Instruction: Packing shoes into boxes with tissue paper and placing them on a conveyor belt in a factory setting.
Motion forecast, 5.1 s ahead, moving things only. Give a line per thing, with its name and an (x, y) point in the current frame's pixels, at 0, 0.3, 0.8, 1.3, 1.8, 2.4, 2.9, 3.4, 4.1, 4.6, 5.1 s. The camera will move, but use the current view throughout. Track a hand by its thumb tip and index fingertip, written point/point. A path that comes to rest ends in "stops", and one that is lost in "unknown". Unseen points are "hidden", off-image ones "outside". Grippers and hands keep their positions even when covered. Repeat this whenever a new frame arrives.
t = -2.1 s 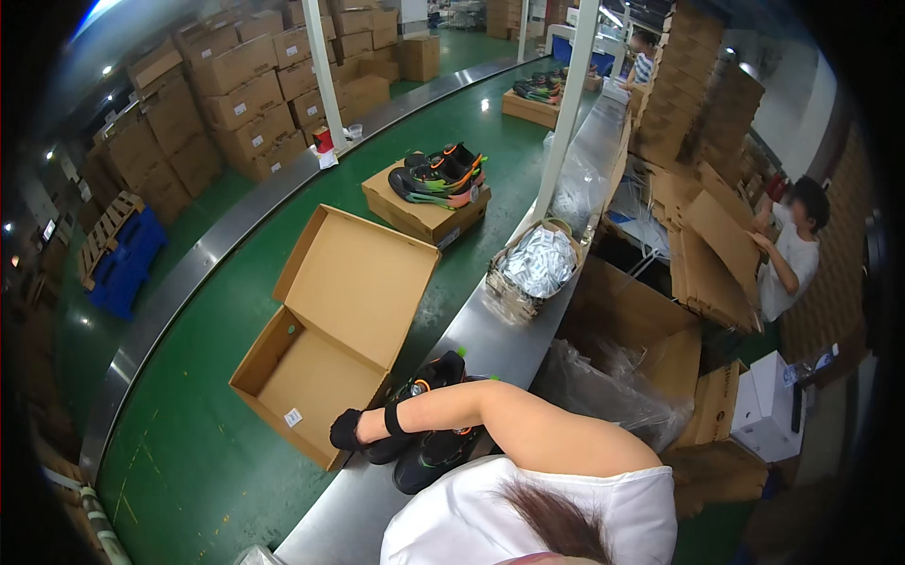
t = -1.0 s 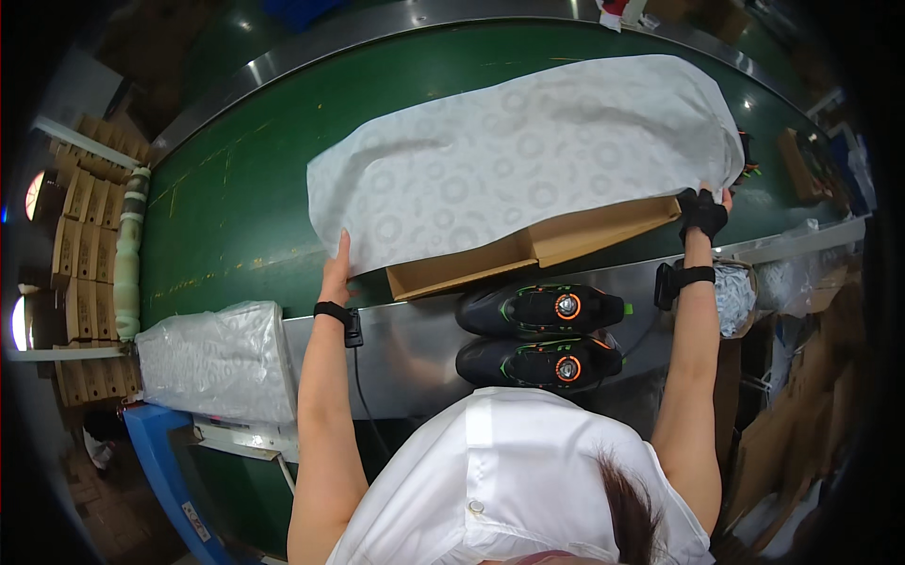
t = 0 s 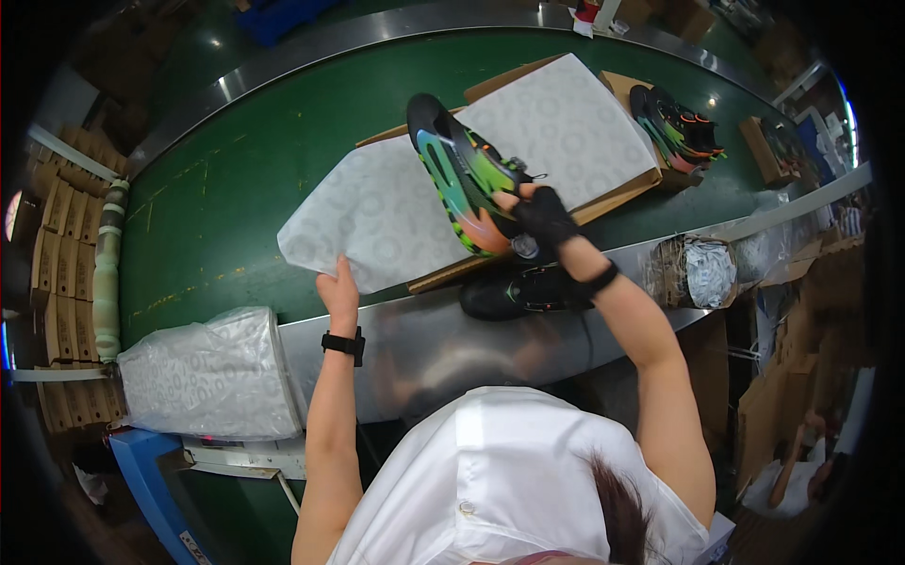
brown cardboard shoebox: (516, 191) (516, 191) (516, 191) (516, 191) (516, 191) (448, 146) (390, 193) (398, 193) (471, 232) (418, 236) hidden
white patterned tissue sheet: (474, 177) (488, 151) (488, 163) (508, 158) (508, 158) (508, 158) hidden hidden hidden hidden hidden
black and green sneaker: (523, 294) (523, 294) (523, 294) (522, 269) (411, 184) (403, 186) hidden hidden hidden hidden hidden
brown cardboard shoebox: (651, 134) (651, 134) (651, 134) (651, 134) (651, 134) (651, 134) (651, 134) (651, 134) (651, 134) (651, 134) (600, 143)
left hand: (347, 257)/(342, 255) (439, 217)/(419, 196) (444, 262)/(431, 243) (489, 316)/(472, 260) (410, 202)/(409, 198) (401, 205)/(410, 216) (352, 248)/(358, 253) (327, 229)/(342, 233) (390, 257)/(398, 255) (337, 268)/(333, 246) (307, 354)/(311, 337)
right hand: (496, 211)/(501, 213) (429, 238)/(429, 233) (597, 271)/(607, 249) (511, 304)/(492, 256) (540, 286)/(534, 266) (495, 240)/(501, 213) (471, 248)/(441, 233) (435, 239)/(415, 216) (438, 316)/(429, 286) (731, 241)/(725, 226) (649, 179)/(632, 183)

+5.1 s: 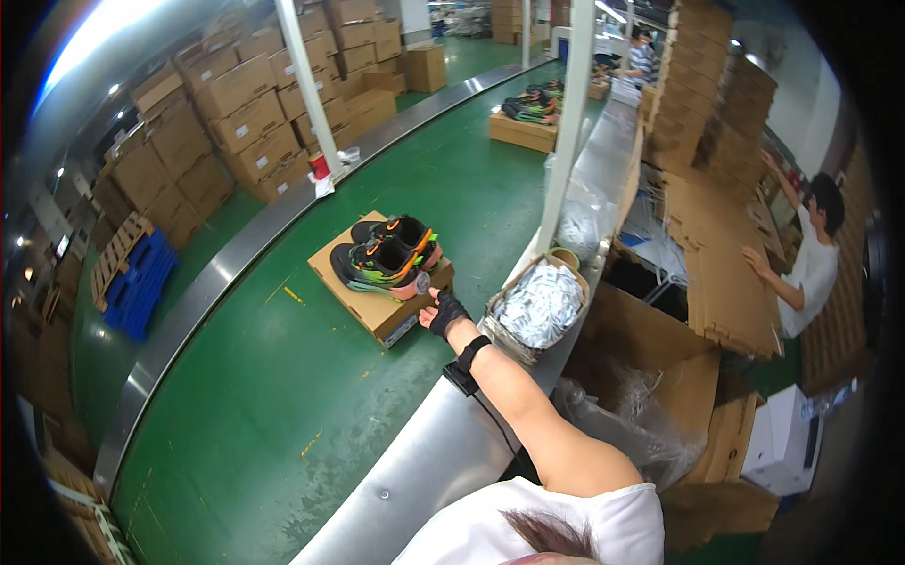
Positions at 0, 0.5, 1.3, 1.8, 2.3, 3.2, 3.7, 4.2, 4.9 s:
brown cardboard shoebox: (379, 294) (377, 301) (300, 436) (300, 436) (300, 436) (300, 436) (315, 410) (335, 387) (330, 389)
black and green sneaker: (376, 268) (376, 268) (293, 457) (287, 450) (265, 447) outside outside stops
black and green sneaker: (397, 237) (397, 237) (397, 237) (311, 405) (302, 405) (448, 397) (458, 402) stops
left hand: outside outside (290, 456)/(279, 453) (280, 442)/(273, 435) (260, 439)/(250, 430) (278, 547)/(278, 548) (299, 436)/(296, 440) (304, 499)/(300, 500) outside
right hand: (432, 285)/(430, 296) (382, 320)/(391, 329) (343, 443)/(334, 437) (319, 404)/(309, 391) (286, 382)/(290, 376) (471, 398)/(450, 377) (370, 453)/(339, 424) (463, 313)/(474, 295) (524, 303)/(527, 303)

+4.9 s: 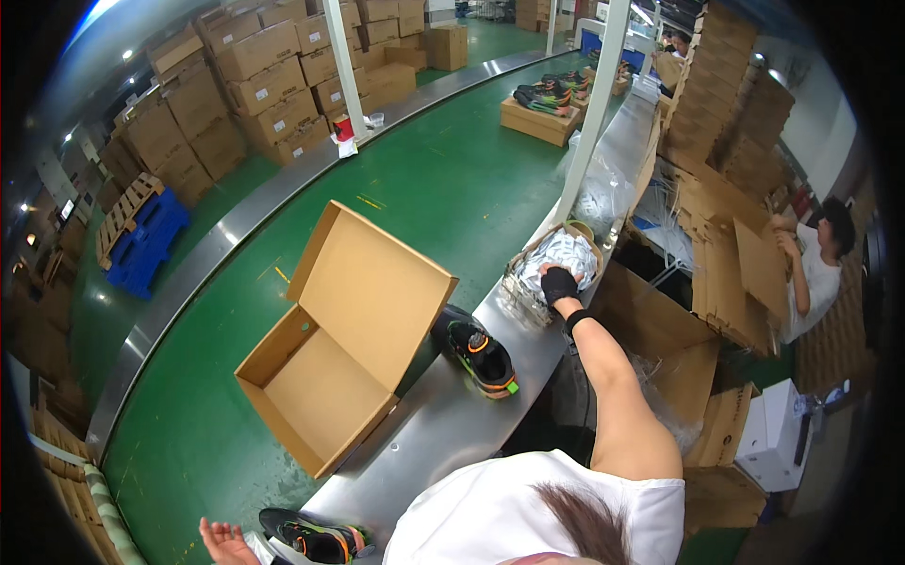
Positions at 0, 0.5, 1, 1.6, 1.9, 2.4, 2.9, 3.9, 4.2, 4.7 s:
brown cardboard shoebox: (344, 339) (344, 339) (338, 348) (276, 411) stops
black and green sneaker: (314, 537) (314, 537) (314, 537) (314, 537) (314, 537) (314, 537) (314, 537) (284, 433) hidden hidden
white patterned tissue sheet: hidden hidden outside (186, 515) (243, 400) (319, 329) (312, 327) (263, 413) (265, 437) (264, 422)
left hand: (204, 531)/(206, 522) outside outside (193, 520)/(191, 514) (276, 404)/(247, 394) (241, 456)/(242, 473) (247, 444)/(260, 448) (247, 473)/(239, 462) (286, 452)/(283, 449) (301, 467)/(275, 440)
right hand: (541, 270)/(542, 270) (343, 377)/(337, 357) (344, 452)/(352, 448) (310, 490)/(283, 465) (341, 319)/(339, 302) (471, 239)/(483, 222) (339, 539)/(334, 533) (289, 450)/(301, 434) (293, 393)/(293, 369) (304, 352)/(317, 346)

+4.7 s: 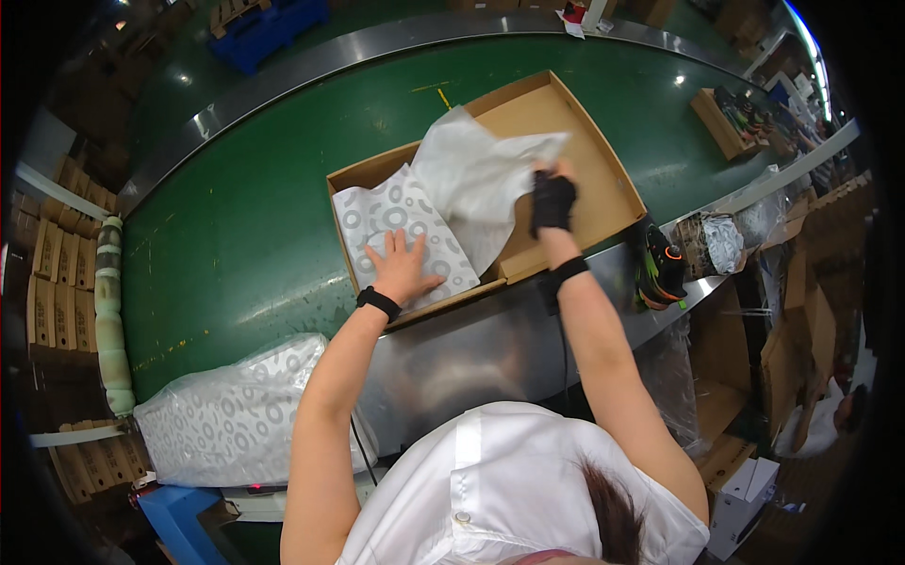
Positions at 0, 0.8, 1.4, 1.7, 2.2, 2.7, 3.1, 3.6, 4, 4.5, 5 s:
brown cardboard shoebox: (488, 198) (488, 198) (488, 198) (488, 198) (488, 198) (384, 210) (393, 240) (389, 230) (259, 344) outside outside
black and green sneaker: (658, 267) (651, 249) (576, 312) (448, 276) (398, 215) hidden hidden hidden hidden hidden hidden
white patterned tissue sheet: (438, 209) (473, 195) (479, 191) (479, 191) (479, 191) (479, 191) hidden hidden hidden hidden hidden
left hand: (438, 279)/(421, 237) (505, 192)/(487, 163) (539, 355)/(543, 295) (440, 338)/(417, 294) (394, 207)/(413, 211) (306, 249)/(331, 249) (350, 287)/(355, 292) (311, 272)/(344, 261) (240, 446)/(249, 415) (322, 517)/(323, 504) (401, 381)/(373, 392)
right hand: (536, 164)/(548, 167) (645, 274)/(673, 256) (587, 338)/(571, 312) (589, 242)/(591, 207) (512, 309)/(511, 299) (486, 266)/(468, 240) (477, 282)/(445, 267) (492, 221)/(476, 177) (581, 266)/(587, 240) (627, 277)/(638, 265) (628, 296)/(636, 281)

